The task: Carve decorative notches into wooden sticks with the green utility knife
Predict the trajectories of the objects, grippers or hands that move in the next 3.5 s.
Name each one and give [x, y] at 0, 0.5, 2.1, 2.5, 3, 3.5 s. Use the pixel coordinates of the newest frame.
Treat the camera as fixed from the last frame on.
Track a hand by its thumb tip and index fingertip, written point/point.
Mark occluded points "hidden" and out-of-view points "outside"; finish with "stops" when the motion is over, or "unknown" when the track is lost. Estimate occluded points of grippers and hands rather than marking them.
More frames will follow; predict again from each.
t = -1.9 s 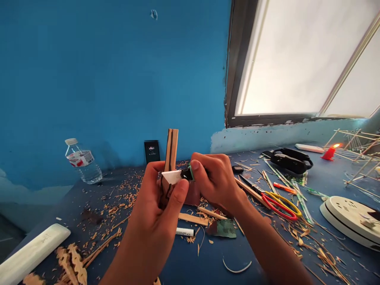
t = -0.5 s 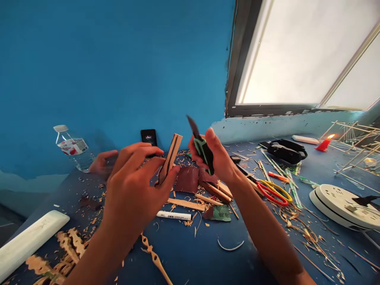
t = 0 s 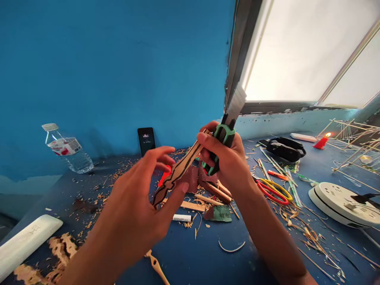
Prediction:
wooden stick with black pattern: [180, 169] [164, 153] [171, 153] [185, 173] [167, 175] [170, 160]
green and black utility knife: [224, 135] [203, 155] [183, 149] [222, 134] [194, 160] [189, 164]
left hand: [187, 179]/[178, 152] [195, 171]/[179, 152] [183, 147]/[179, 157] [205, 167]/[201, 170] [200, 171]/[180, 176] [192, 163]/[181, 170]
right hand: [197, 133]/[203, 140] [189, 152]/[203, 157] [187, 151]/[188, 152] [218, 135]/[222, 137] [186, 158]/[191, 160] [183, 167]/[188, 162]

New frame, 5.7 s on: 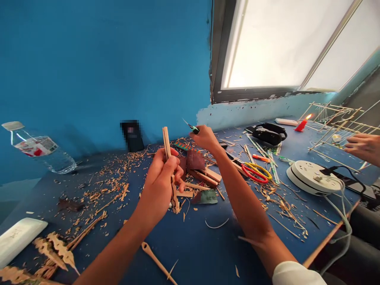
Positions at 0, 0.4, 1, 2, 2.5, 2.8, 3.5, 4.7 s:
wooden stick with black pattern: [170, 168] [145, 165] [147, 155] [140, 163] [136, 167] [138, 171] [165, 247] hidden
green and black utility knife: [195, 131] [176, 143] [172, 144] [176, 109] [170, 134] [162, 151] [188, 137] [184, 242]
left hand: [177, 155]/[177, 156] [168, 160]/[151, 145] [164, 145]/[156, 139] unknown
right hand: [188, 133]/[193, 136] [168, 150]/[174, 147] [165, 147]/[170, 143] [169, 117]/[175, 114] [160, 135]/[168, 141] [156, 157]/[159, 156] [186, 144]/[188, 145] [182, 248]/[184, 239]

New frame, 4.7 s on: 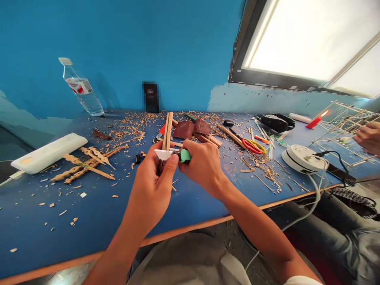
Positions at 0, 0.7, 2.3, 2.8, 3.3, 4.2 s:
wooden stick with black pattern: hidden [158, 117] [163, 155] [165, 154] [168, 153] [175, 156]
green and black utility knife: [184, 156] [171, 102] [188, 162] [185, 158] [194, 119] [198, 166]
right hand: [182, 158]/[184, 155] [171, 104]/[178, 107] [183, 167]/[184, 162] [180, 158]/[184, 156] [191, 125]/[191, 130] [187, 171]/[192, 169]

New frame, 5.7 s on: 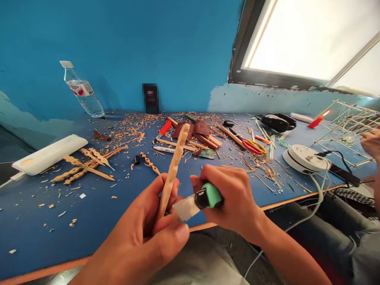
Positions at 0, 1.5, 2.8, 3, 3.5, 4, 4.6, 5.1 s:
wooden stick with black pattern: [171, 176] [161, 169] [145, 169] [148, 170] [150, 169] [151, 168] [150, 168] [147, 167]
green and black utility knife: [211, 196] [182, 187] [175, 185] [175, 187] [177, 189] [175, 184] stops
left hand: [186, 214]/[176, 188] [185, 197]/[168, 194] [177, 181]/[157, 187] [179, 189]/[157, 193] [182, 190]/[162, 199] [176, 179]/[164, 189] [178, 183]/[158, 188] [174, 185]/[157, 190]
right hand: [196, 187]/[209, 194] [178, 192]/[180, 184] [172, 188]/[173, 183] [174, 193]/[175, 185] [174, 194]/[175, 185] [174, 185]/[178, 183] [171, 186]/[173, 179] [171, 188]/[174, 182]

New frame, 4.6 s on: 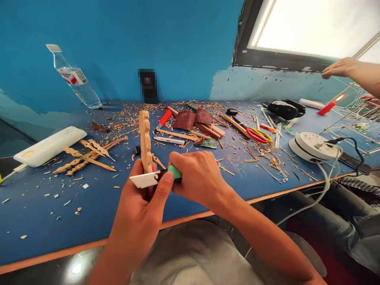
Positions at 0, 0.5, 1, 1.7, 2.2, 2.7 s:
wooden stick with black pattern: [147, 157] [144, 156] [146, 158] [142, 156] [163, 142] [165, 94]
green and black utility knife: [174, 173] [175, 175] [174, 175] [172, 166] [197, 113] [216, 69]
left hand: [178, 172]/[157, 178] [173, 174]/[156, 179] [170, 175]/[158, 182] [178, 174]/[158, 171] [159, 145]/[160, 162] [138, 75]/[153, 95]
right hand: [171, 176]/[174, 169] [171, 178]/[174, 172] [172, 177]/[175, 173] [170, 171]/[174, 169] [179, 110]/[177, 114] [198, 72]/[200, 74]

